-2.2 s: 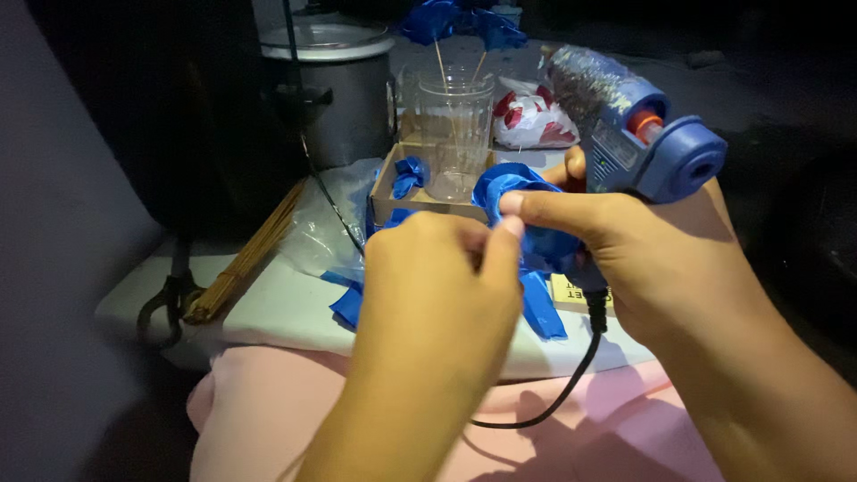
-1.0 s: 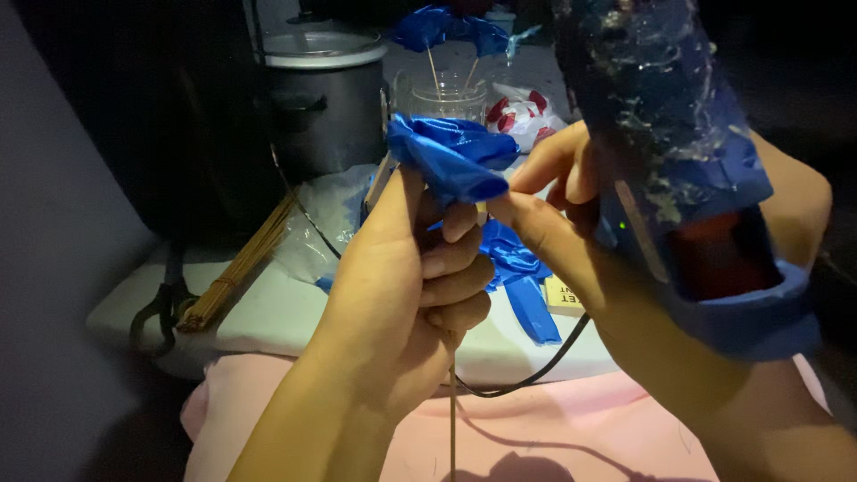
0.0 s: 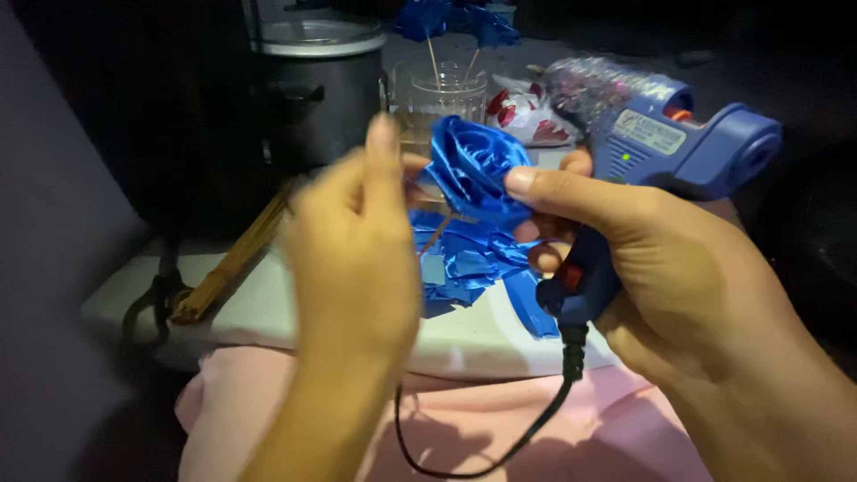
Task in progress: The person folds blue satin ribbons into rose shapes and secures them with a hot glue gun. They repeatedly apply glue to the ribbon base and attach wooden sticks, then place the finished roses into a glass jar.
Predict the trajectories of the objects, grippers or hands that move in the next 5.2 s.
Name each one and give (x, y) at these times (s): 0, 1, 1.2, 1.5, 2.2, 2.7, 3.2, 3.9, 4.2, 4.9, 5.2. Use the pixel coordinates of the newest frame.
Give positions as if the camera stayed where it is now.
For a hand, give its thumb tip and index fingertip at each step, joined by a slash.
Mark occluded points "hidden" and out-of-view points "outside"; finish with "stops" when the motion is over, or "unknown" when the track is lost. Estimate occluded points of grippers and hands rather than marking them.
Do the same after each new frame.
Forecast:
blue hot glue gun: (643, 154) (650, 140) (649, 134) (672, 113) (751, 143) (717, 193) (731, 206) (641, 174) (655, 173) (658, 177) (625, 187)
blue ribbon rose on a stick: (479, 170) (481, 160) (477, 168) (484, 165) outside (407, 85) (406, 175) (482, 47) (456, 125) (423, 152) (430, 162)
blue satin ribbon petal: hidden hidden hidden hidden hidden hidden hidden (515, 221) (559, 223) (538, 183) (511, 201)
left hand: (391, 102)/(435, 157) (452, 153)/(454, 190) (457, 157)/(466, 182) (441, 153)/(446, 184) (382, 94)/(426, 72) (405, 134)/(389, 145) (396, 194)/(387, 185) (495, 144)/(524, 171) (506, 241)/(522, 232) (476, 201)/(498, 207) (516, 215)/(510, 206)
right hand: (523, 178)/(540, 182) (540, 180)/(573, 164) (524, 181)/(559, 167) (529, 179)/(556, 160) (633, 143)/(667, 154) (612, 227)/(645, 214) (631, 229)/(658, 218) (549, 203)/(560, 199) (571, 189)/(571, 180) (566, 199)/(596, 188) (534, 211)/(565, 196)

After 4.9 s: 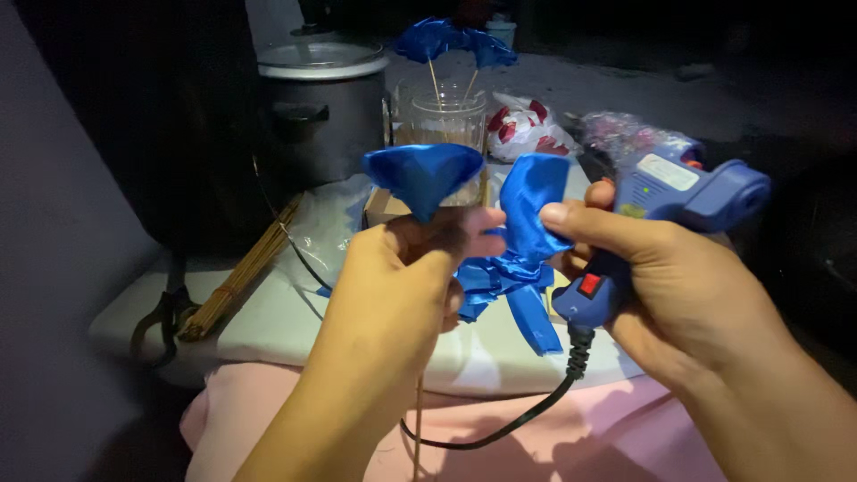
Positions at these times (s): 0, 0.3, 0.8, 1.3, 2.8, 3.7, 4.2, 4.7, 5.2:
blue hot glue gun: (649, 198) (617, 209) (643, 201) (603, 201) (629, 164) (674, 154) (688, 143) (634, 170) (598, 162)
blue ribbon rose on a stick: (423, 177) (430, 186) (420, 170) (357, 165) (446, 166) (445, 187) (454, 196) (461, 219) (466, 218)
blue satin ribbon petal: (534, 204) (508, 222) (506, 211) (455, 196) (577, 198) (548, 196) (551, 194) (508, 225) (495, 228)
left hand: (474, 223)/(496, 228) (513, 238)/(507, 226) (480, 225)/(463, 223) (433, 213)/(422, 211) (525, 211)/(529, 222) (426, 225)/(439, 251) (429, 241)/(447, 248) (455, 255)/(453, 257) (480, 243)/(469, 295)
right hand: (562, 219)/(591, 209) (531, 231)/(561, 216) (552, 211)/(584, 198) (580, 167)/(568, 257) (579, 208)/(530, 193) (575, 188)/(609, 166) (587, 189)/(621, 157) (535, 214)/(554, 194) (509, 214)/(523, 195)

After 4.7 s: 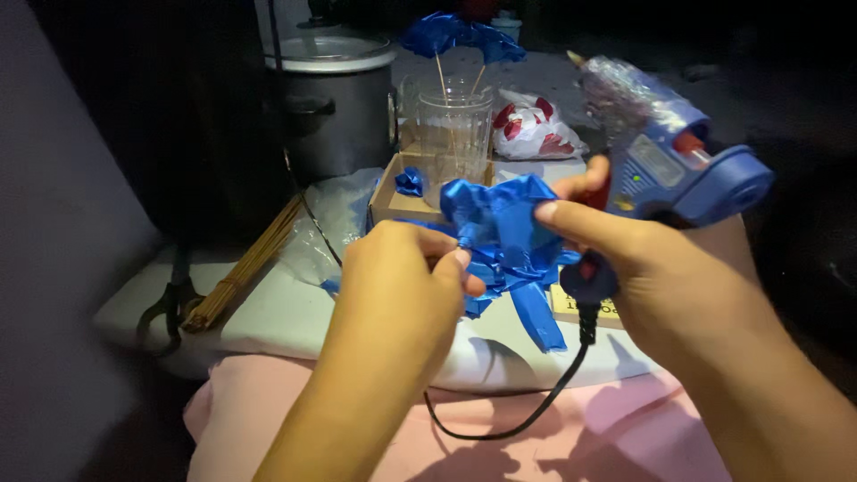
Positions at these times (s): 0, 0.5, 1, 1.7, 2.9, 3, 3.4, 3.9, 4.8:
blue hot glue gun: (649, 167) (614, 158) (595, 163) (647, 173) (634, 221) (682, 197) (682, 164) (642, 203) (689, 192)
blue ribbon rose on a stick: (471, 214) (478, 213) (510, 229) (451, 193) (495, 220) (517, 196) (504, 182) (500, 219) (528, 200)
left hand: (465, 250)/(462, 253) (491, 239)/(478, 290) (511, 251)/(495, 292) (419, 186)/(434, 263) (423, 195)/(464, 223) (449, 165)/(461, 218) (478, 179)/(481, 182) (477, 229)/(496, 234) (456, 192)/(484, 213)
right hand: (547, 211)/(567, 190) (522, 209)/(536, 191) (508, 220)/(539, 179) (518, 256)/(560, 224) (530, 219)/(546, 225) (564, 204)/(591, 227) (566, 201)/(603, 167) (544, 238)/(563, 224) (578, 219)/(621, 192)

